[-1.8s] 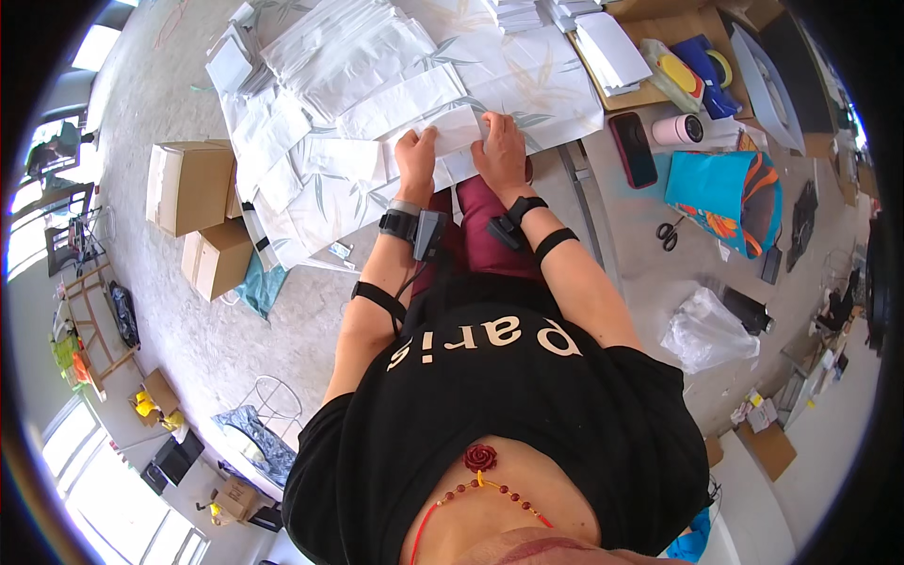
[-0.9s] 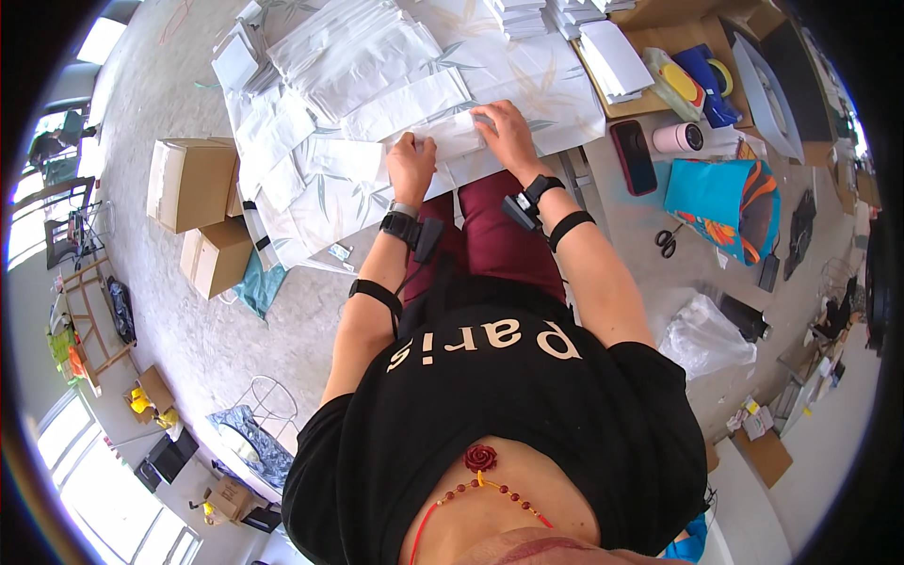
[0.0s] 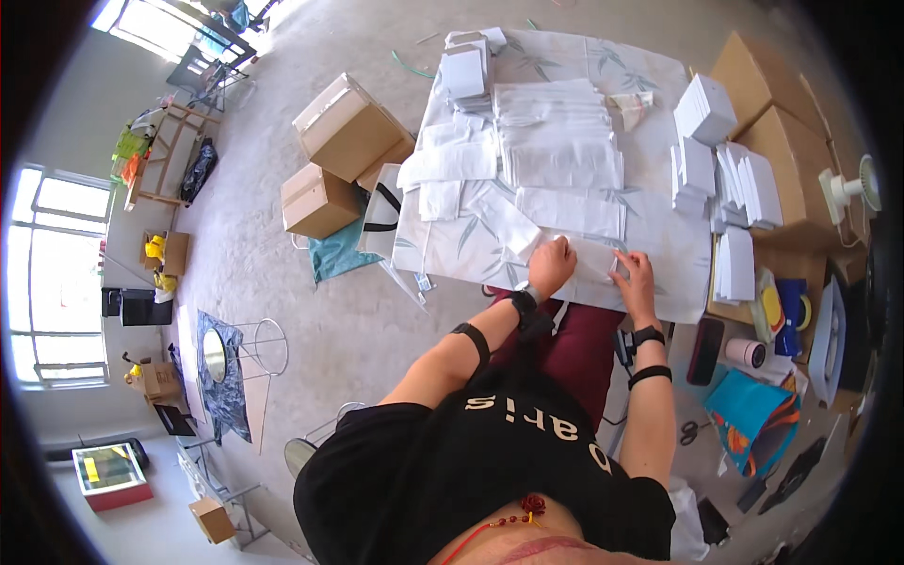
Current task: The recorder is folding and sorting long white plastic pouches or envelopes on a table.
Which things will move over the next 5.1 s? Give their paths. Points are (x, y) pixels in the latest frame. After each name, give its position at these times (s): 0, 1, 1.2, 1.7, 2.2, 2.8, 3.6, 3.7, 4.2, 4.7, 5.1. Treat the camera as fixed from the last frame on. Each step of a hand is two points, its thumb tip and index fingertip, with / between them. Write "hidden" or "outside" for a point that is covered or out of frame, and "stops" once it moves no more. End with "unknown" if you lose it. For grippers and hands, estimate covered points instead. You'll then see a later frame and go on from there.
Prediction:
white plastic pouch: (585, 258) (564, 253) stops
white plastic pouch: (504, 219) (504, 219) (504, 219) (504, 219) (514, 219) (570, 232) (615, 253) (617, 256) (613, 261) stops
left hand: (572, 250)/(563, 254) (599, 304)/(605, 257) (586, 295)/(590, 259) (486, 211)/(468, 200) (492, 205)/(486, 206) (576, 257)/(556, 223) (540, 261)/(541, 248) stops
right hand: (612, 275)/(617, 251) (616, 284)/(621, 250) (615, 278)/(620, 245) (613, 280)/(620, 247) (608, 274)/(624, 243) (587, 217)/(597, 224) (660, 252)/(660, 253) (663, 258)/(664, 258) (660, 269)/(664, 269) stops

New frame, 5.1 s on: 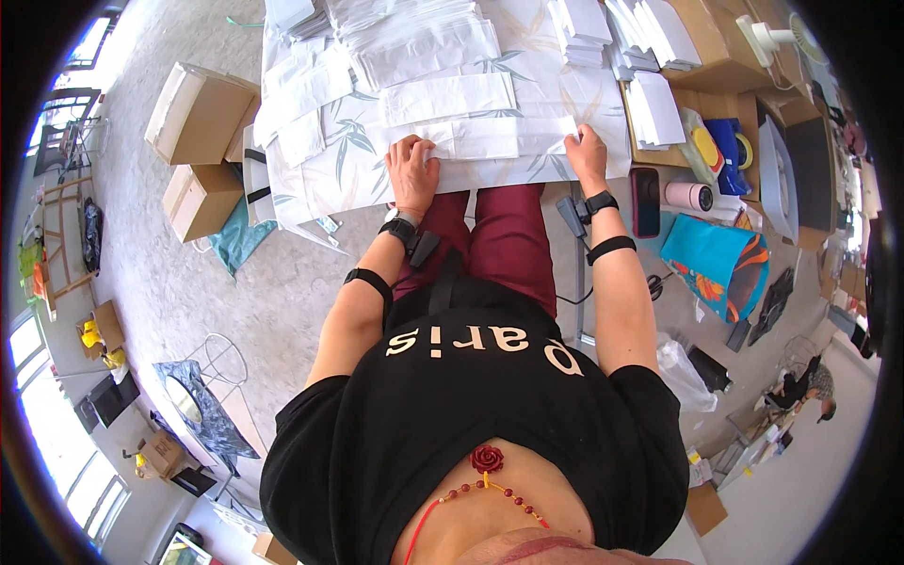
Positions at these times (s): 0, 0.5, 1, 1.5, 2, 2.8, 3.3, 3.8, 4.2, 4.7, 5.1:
white plastic pouch: (441, 140) (441, 140) (446, 141) (449, 138) (457, 139) (476, 143) (481, 139) (489, 136) (464, 139) stops
white plastic pouch: (511, 137) (544, 135) stops
left hand: (431, 161)/(432, 146) (430, 161)/(429, 147) (408, 151)/(402, 151) (415, 144)/(416, 135) (437, 142)/(437, 134) (449, 128)/(457, 132) (471, 150)/(465, 126) unknown
right hand: (567, 135)/(576, 129) (467, 137)/(467, 128) (460, 147)/(460, 131) (456, 157)/(449, 128) (455, 158)/(450, 129) (504, 138)/(515, 124) (506, 141)/(514, 124) (512, 138)/(516, 123) (483, 140)/(483, 133) stops

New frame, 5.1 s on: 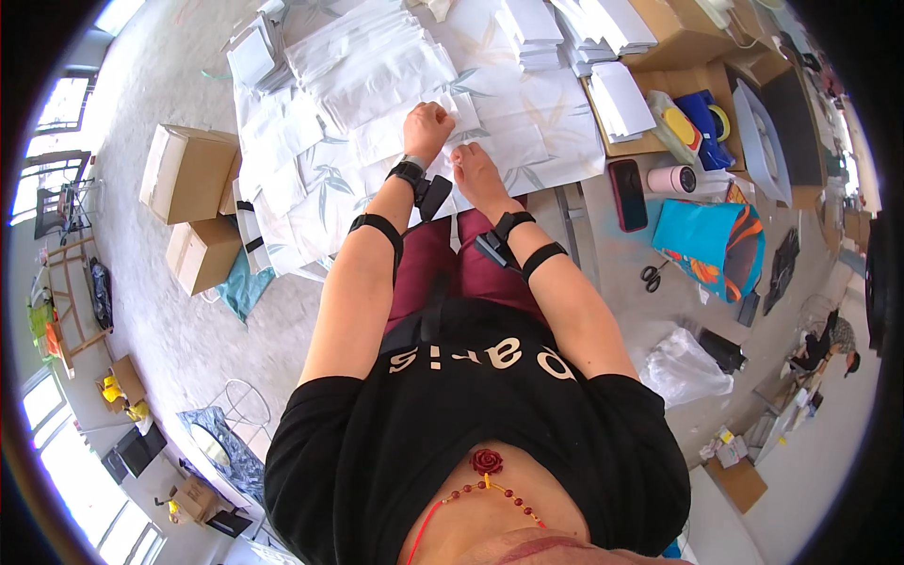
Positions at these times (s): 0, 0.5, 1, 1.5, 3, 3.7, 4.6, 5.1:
white plastic pouch: (401, 130) (368, 113) (350, 146) (422, 164) (425, 174) (431, 174) (425, 172) (410, 175)
left hand: (447, 118)/(443, 116) (352, 120)/(358, 116) (347, 161)/(343, 154) (418, 180)/(412, 175) (422, 177)/(420, 170) (428, 176)/(426, 168) (410, 168)/(406, 165) (386, 169)/(385, 167)
right hand: (455, 165)/(454, 156) (457, 165)/(454, 154) (449, 161)/(450, 156) (432, 163)/(439, 163) (428, 173)/(431, 162) (434, 169)/(438, 154) (439, 170)/(440, 150) (429, 175)/(432, 161)

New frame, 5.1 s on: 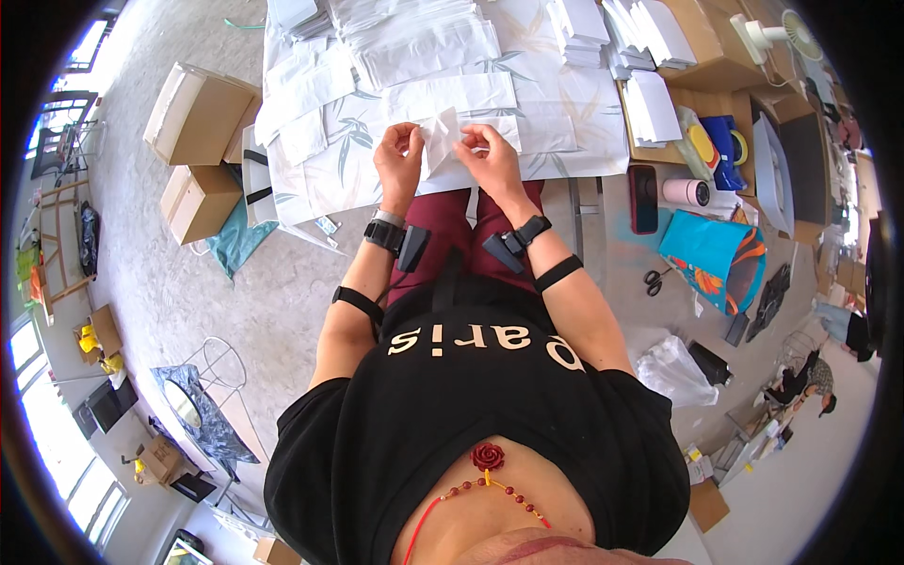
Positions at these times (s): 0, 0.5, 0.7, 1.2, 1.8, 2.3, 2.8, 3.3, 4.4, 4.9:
white plastic pouch: (441, 141) (443, 147) (446, 147) (449, 149) (432, 142) (426, 134) (425, 132) (430, 128) (414, 150) (430, 145)
left hand: (418, 131)/(415, 129) (417, 131)/(415, 130) (445, 150)/(437, 134) (436, 135)/(431, 134) (412, 132)/(414, 133) (419, 147)/(412, 131) (419, 148)/(408, 128) (424, 149)/(408, 121) (359, 164)/(335, 152) (384, 160)/(363, 147)
right hand: (461, 144)/(466, 131) (469, 134)/(472, 137) (468, 132)/(471, 136) (458, 134)/(470, 142) (443, 148)/(440, 136) (437, 145)/(418, 131) (433, 148)/(424, 126) (427, 145)/(433, 136) (472, 147)/(479, 142) (476, 136)/(484, 136)

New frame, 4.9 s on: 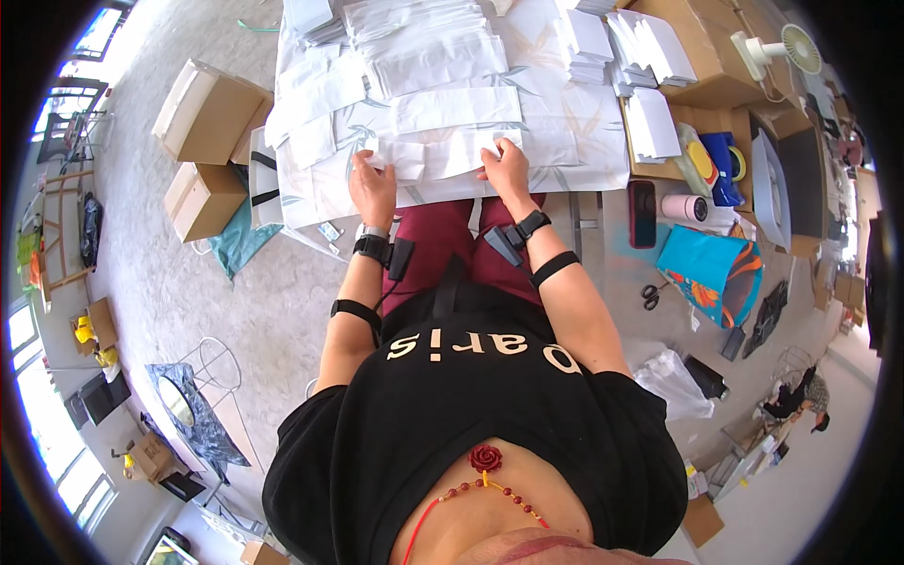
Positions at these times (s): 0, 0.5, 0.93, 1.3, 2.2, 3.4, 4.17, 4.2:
white plastic pouch: (435, 155) (444, 149) (461, 145) (465, 144) (483, 144) (454, 144) stops
left hand: (390, 169)/(370, 155) (389, 161)/(372, 146) (402, 155)/(386, 143) (406, 155)/(390, 142) (449, 156)/(456, 134) (516, 162)/(517, 135) stops
right hand: (480, 149)/(488, 149) (498, 151)/(504, 152) (512, 150)/(520, 152) (513, 151)/(522, 153) (513, 152)/(523, 153) (565, 150)/(570, 147) (565, 138)/(575, 132) (565, 138)/(574, 132)

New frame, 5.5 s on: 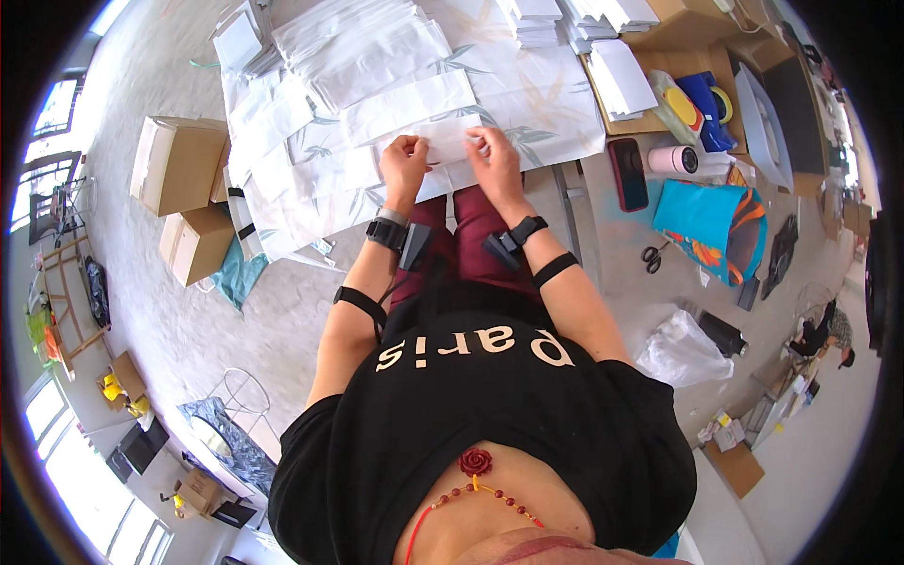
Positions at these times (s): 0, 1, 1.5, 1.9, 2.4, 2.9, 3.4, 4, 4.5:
left hand: (424, 140)/(424, 143) (418, 143)/(412, 148) (418, 145)/(411, 149) (382, 157)/(366, 157) (301, 187)/(277, 192) (291, 187)/(274, 197) stops
right hand: (467, 143)/(472, 132) (477, 128)/(474, 119) (482, 141)/(475, 121) (483, 149)/(476, 122) (481, 150)/(475, 122) (517, 101)/(530, 74) (704, 15)/(734, 18) outside (710, 9)/outside

